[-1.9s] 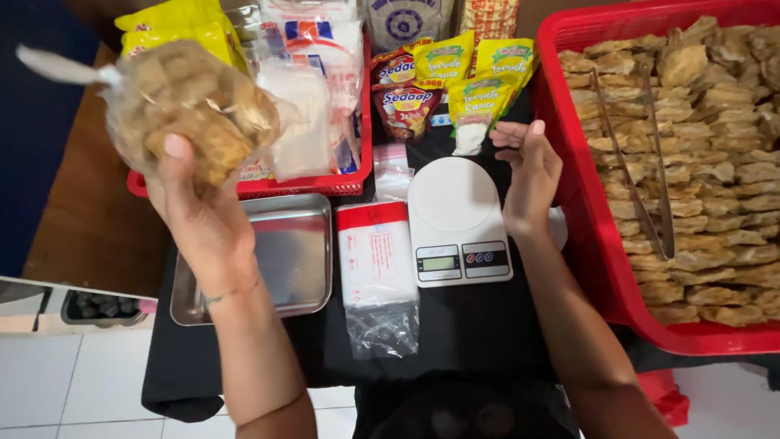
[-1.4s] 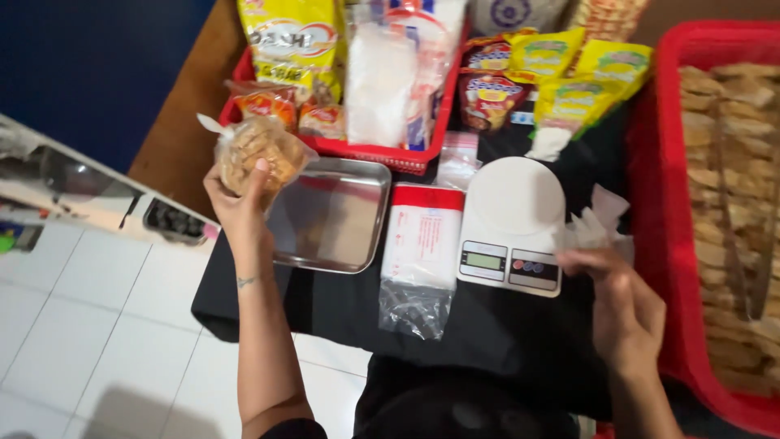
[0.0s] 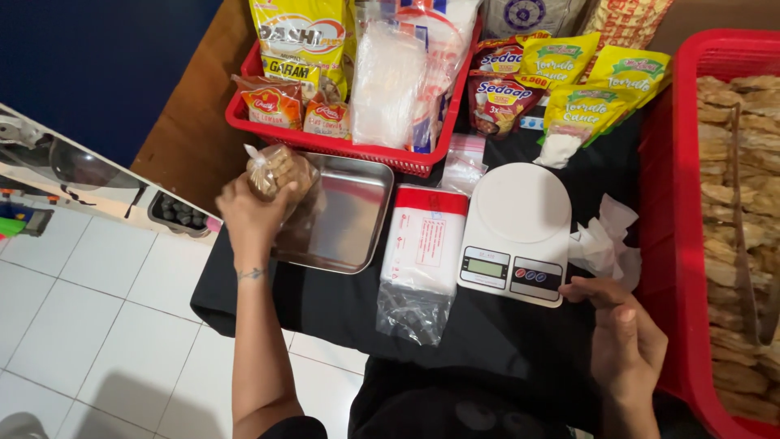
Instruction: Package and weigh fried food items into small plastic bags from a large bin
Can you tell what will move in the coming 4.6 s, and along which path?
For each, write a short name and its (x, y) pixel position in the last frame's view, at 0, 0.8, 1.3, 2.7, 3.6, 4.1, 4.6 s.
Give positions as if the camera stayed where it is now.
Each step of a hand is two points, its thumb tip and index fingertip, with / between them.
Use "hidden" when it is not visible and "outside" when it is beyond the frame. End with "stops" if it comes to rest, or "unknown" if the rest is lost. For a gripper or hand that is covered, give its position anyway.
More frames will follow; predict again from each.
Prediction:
left hand: (293, 188)/(249, 173) (279, 168)/(245, 162) (272, 159)/(244, 157) (276, 174)/(242, 173) (401, 376)/(390, 374) unknown
right hand: (625, 310)/(584, 287) (490, 276)/(471, 265) (365, 274)/(360, 240) (360, 287)/(351, 252) (416, 322)/(422, 309) (416, 295)/(416, 288) (416, 314)/(414, 303)

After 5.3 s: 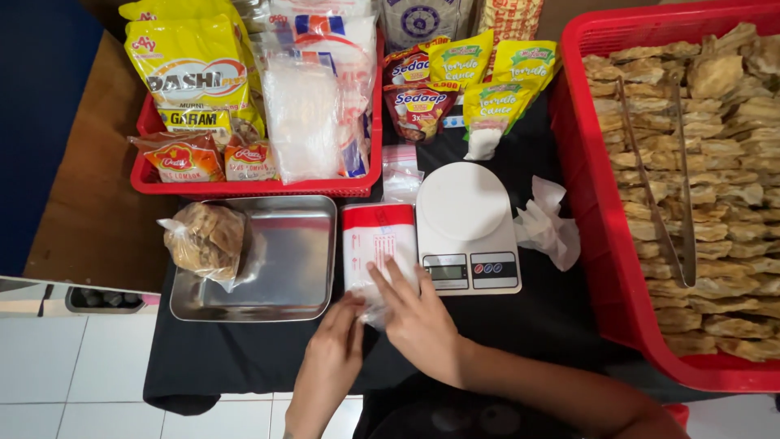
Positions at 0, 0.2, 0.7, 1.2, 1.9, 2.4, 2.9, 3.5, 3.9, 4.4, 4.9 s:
empty clear plastic bag: hidden hidden hidden (387, 299) (394, 330) (442, 188) (474, 172) (464, 153) (468, 154) (469, 157) (474, 160)
left hand: (361, 321)/(369, 311) (362, 323)/(367, 313) (382, 326)/(375, 288) (383, 301)/(385, 271) (398, 290)/(391, 275) (378, 285)/(385, 276) (384, 320)/(392, 263) (425, 98)/(435, 96) (420, 96)/(427, 82) (404, 85)/(421, 67) (410, 85)/(440, 82)
right hand: (384, 316)/(378, 298) (381, 311)/(375, 298) (386, 301)/(376, 294) (374, 325)/(371, 321) (416, 351)/(407, 345) (552, 92)/(541, 83) (555, 95)/(540, 77) (525, 125)/(547, 46) (521, 101)/(509, 84) (555, 82)/(503, 84) (548, 81)/(514, 90)

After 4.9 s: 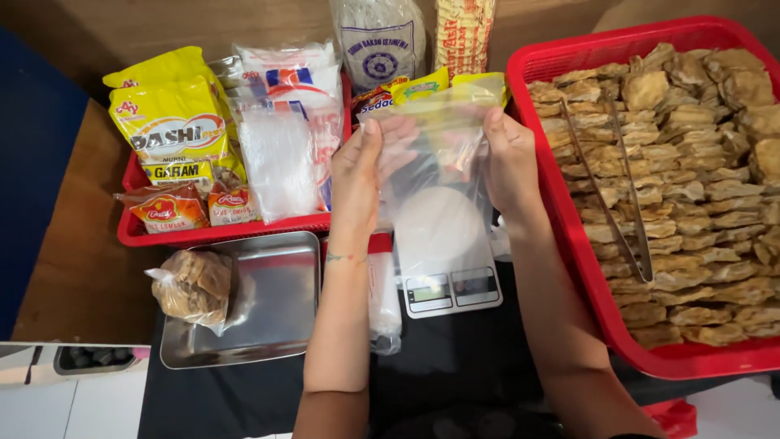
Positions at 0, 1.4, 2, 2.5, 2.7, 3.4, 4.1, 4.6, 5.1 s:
empty clear plastic bag: (436, 180) (388, 159) (389, 155) (383, 154) (387, 153) (399, 169) (410, 172) (416, 155) (419, 159)
left hand: (370, 121)/(398, 115) (275, 125)/(290, 144) (260, 129)/(268, 133) (249, 128)/(260, 136) (263, 128)/(276, 141) (476, 170)/(454, 151) (411, 143)/(409, 144) (362, 136)/(372, 138) (377, 146)/(382, 106)
right hand: (491, 105)/(464, 116) (511, 97)/(497, 106) (520, 96)/(505, 106) (519, 95)/(505, 103) (526, 90)/(502, 115) (466, 115)/(449, 148) (447, 142)/(458, 131) (457, 138)/(453, 126) (478, 125)/(469, 134)

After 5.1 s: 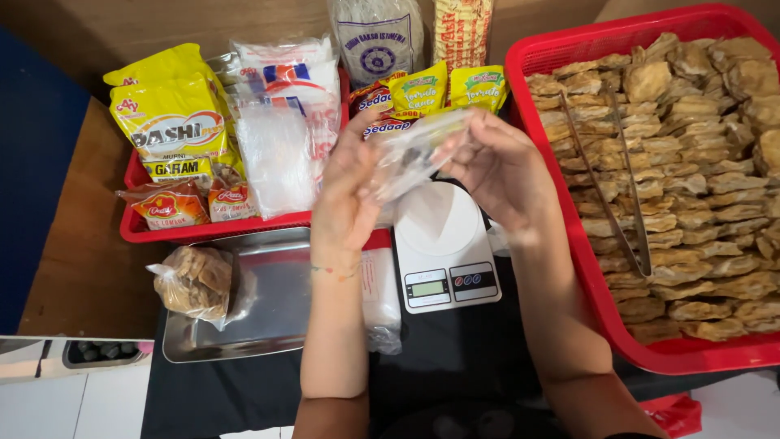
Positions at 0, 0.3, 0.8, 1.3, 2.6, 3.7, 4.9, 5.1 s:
empty clear plastic bag: (416, 156) (438, 156) (400, 140) (421, 134) (410, 144) (426, 131) (424, 138) (413, 134)
left hand: (373, 143)/(379, 103) (414, 157)/(417, 147) (349, 145)/(365, 124) (401, 159)/(386, 159) (347, 134)/(367, 132) (380, 148)/(384, 155) (390, 149)/(388, 139) (371, 152)/(373, 129)
right hand: (476, 121)/(467, 130) (484, 121)/(476, 120) (438, 158)/(434, 155) (440, 161)/(453, 105) (464, 131)/(462, 86) (482, 139)/(477, 108) (464, 129)/(482, 130) (453, 124)/(462, 115)

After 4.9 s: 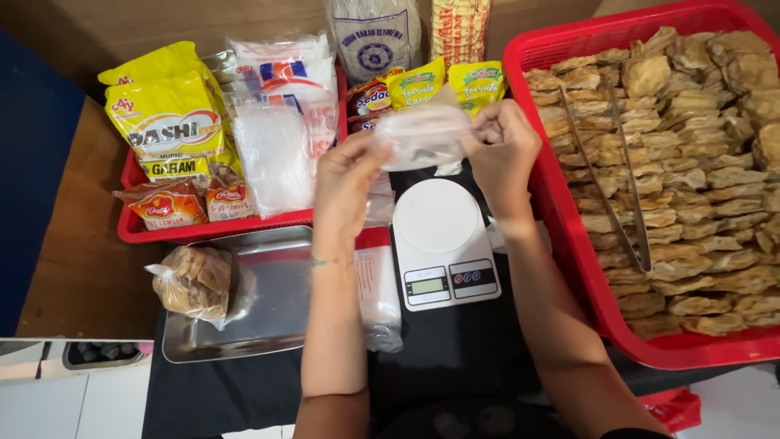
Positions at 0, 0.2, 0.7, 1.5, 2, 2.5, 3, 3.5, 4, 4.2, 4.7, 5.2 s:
empty clear plastic bag: (422, 135) (410, 131) (400, 139) (423, 134) (411, 137) (419, 142) (446, 149) (434, 150) (427, 133) (423, 126) (429, 149) (442, 194)
left hand: (387, 147)/(385, 137) (368, 149)/(370, 126) (340, 133)/(342, 114) (384, 158)/(351, 103) (366, 142)/(361, 150) (365, 145)/(365, 151) (403, 164)/(406, 149) (396, 165)/(416, 138) (396, 162)/(411, 122) (393, 156)/(410, 116) (409, 173)/(416, 141) (416, 220)/(430, 196)
right hand: (462, 126)/(480, 126) (450, 121)/(460, 111) (458, 123)/(461, 115) (466, 131)/(469, 105) (475, 119)/(470, 113) (478, 108)/(482, 112) (488, 125)/(499, 135) (463, 133)/(480, 129) (437, 133)/(434, 120) (439, 147)/(438, 99) (458, 159)/(439, 146) (470, 199)/(461, 185)

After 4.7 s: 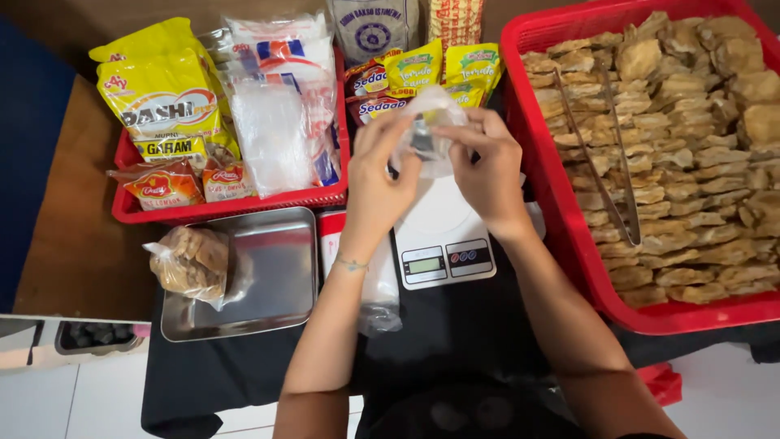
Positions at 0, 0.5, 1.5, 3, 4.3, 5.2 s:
empty clear plastic bag: (429, 129) (439, 177) (435, 191) (440, 189) (438, 195) (439, 195)
metal tongs: (601, 159) (601, 159) (601, 159) (601, 159) (653, 102) (621, 99)
left hand: (409, 152)/(417, 120) (414, 202)/(428, 177) (416, 202)/(435, 177) (419, 190)/(429, 179) (421, 197)/(427, 190) (423, 195)/(429, 188)
right hand: (457, 140)/(439, 127) (466, 182)/(458, 169) (439, 196)/(437, 170) (574, 228)/(580, 209) (697, 148)/(749, 102) (699, 73)/(705, 63)

